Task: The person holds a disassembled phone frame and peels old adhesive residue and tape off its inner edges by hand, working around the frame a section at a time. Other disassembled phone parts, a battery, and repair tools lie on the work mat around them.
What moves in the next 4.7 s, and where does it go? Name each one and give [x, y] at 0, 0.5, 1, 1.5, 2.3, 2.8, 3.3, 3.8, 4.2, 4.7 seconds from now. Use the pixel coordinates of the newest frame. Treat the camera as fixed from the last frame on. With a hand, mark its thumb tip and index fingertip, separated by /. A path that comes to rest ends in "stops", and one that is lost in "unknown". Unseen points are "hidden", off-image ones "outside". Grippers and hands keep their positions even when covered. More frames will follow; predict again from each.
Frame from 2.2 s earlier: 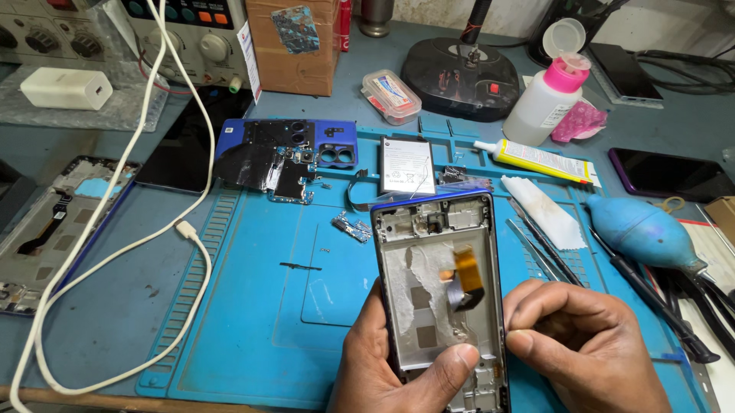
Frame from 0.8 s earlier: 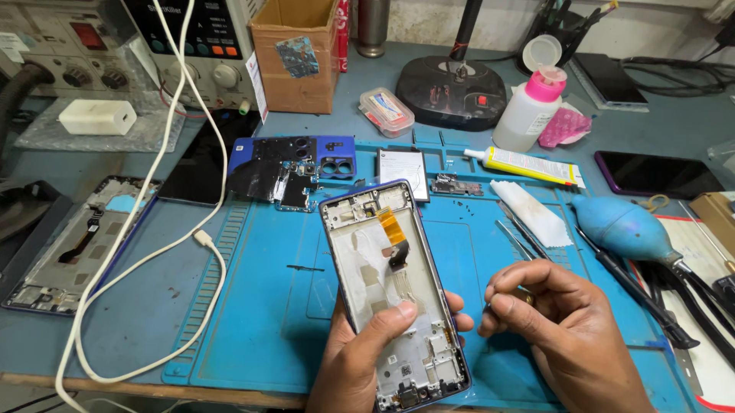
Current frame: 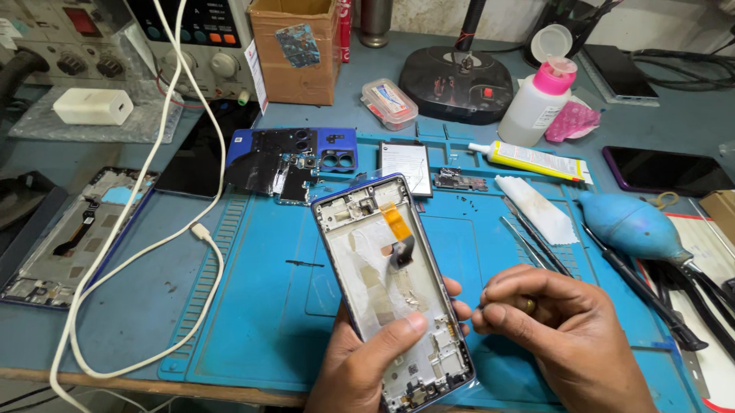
blue-edged phone frame with orange flex cable: [393, 293] [397, 293] [396, 291] [391, 293] [403, 293] [409, 295] [415, 294] [418, 294] [419, 294] [423, 299]
left hand: [417, 320]/[428, 266] [424, 324]/[425, 263] [428, 324]/[433, 269] [422, 321]/[435, 282] [432, 322]/[418, 256] [438, 327]/[419, 261] [442, 331]/[425, 264] [442, 329]/[434, 260] [443, 329]/[433, 257] [445, 337]/[438, 259]
right hand: [500, 314]/[494, 300] [499, 320]/[498, 303] [496, 319]/[490, 308] [498, 317]/[493, 310] [490, 318]/[490, 301] [484, 321]/[491, 300] [493, 324]/[503, 308] [502, 319]/[509, 301] [506, 320]/[516, 303] [501, 323]/[522, 303]

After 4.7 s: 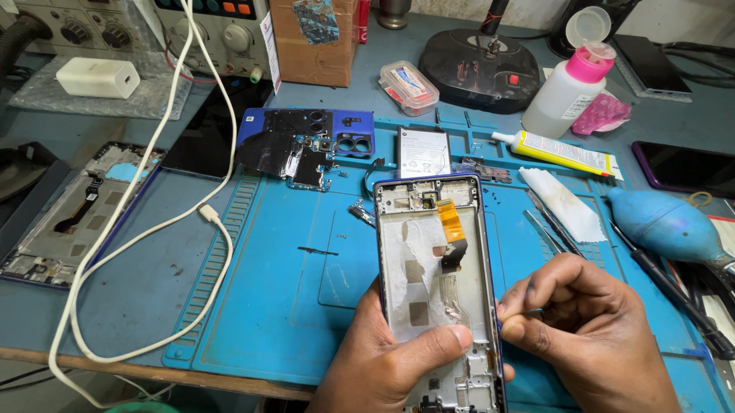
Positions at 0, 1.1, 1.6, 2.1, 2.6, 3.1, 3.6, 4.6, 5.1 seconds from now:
left hand: [463, 336]/[455, 254] [462, 337]/[455, 256] [457, 334]/[453, 259] [469, 334]/[450, 243] [470, 351]/[450, 254] [471, 350]/[451, 260] [476, 332]/[449, 247] [481, 328]/[447, 240] [442, 342]/[454, 232]
right hand: [516, 322]/[539, 303] [514, 323]/[529, 296] [513, 319]/[529, 295] [522, 342]/[556, 307] [528, 355]/[563, 320] [526, 350]/[561, 329] [529, 335]/[539, 304] [541, 322]/[554, 310] [510, 330]/[494, 309]

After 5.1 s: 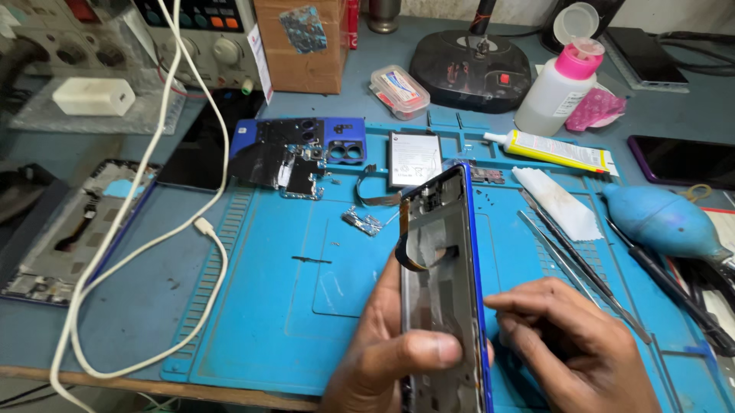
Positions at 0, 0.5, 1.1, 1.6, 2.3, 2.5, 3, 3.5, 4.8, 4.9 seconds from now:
blue-edged phone frame with orange flex cable: [444, 293] [448, 293] [471, 314] [463, 288] [481, 252] [485, 257] [478, 272] [484, 288] [494, 289] [495, 288]
left hand: [435, 347]/[448, 234] [443, 353]/[467, 250] [455, 348]/[477, 244] [363, 243]/[393, 215] [431, 272]/[429, 244] [436, 271]/[435, 251] [431, 291]/[434, 270] [432, 314]/[456, 282] [443, 311]/[457, 289] [446, 310]/[460, 288]
right hand: [512, 330]/[494, 309] [510, 334]/[494, 313] [535, 316]/[534, 277] [546, 271]/[538, 237] [507, 344]/[500, 321] [496, 340]/[498, 328] [572, 334]/[550, 306] [562, 289]/[545, 262] [555, 307]/[558, 280] [555, 310]/[558, 277]

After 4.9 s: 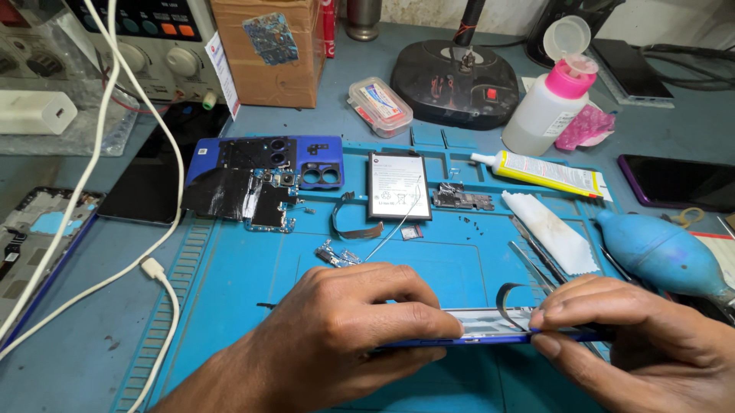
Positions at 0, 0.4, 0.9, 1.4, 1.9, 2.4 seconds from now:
blue-edged phone frame with orange flex cable: [488, 327] [490, 332] [491, 342] stops
left hand: [436, 357]/[451, 335] [441, 354]/[462, 338] [456, 371]/[471, 357] [453, 371]/[469, 353] stops
right hand: [550, 345]/[554, 312] [553, 335]/[544, 302] [568, 339]/[557, 314] [570, 347]/[569, 322] [569, 338]/[568, 313] [581, 318]/[583, 302]

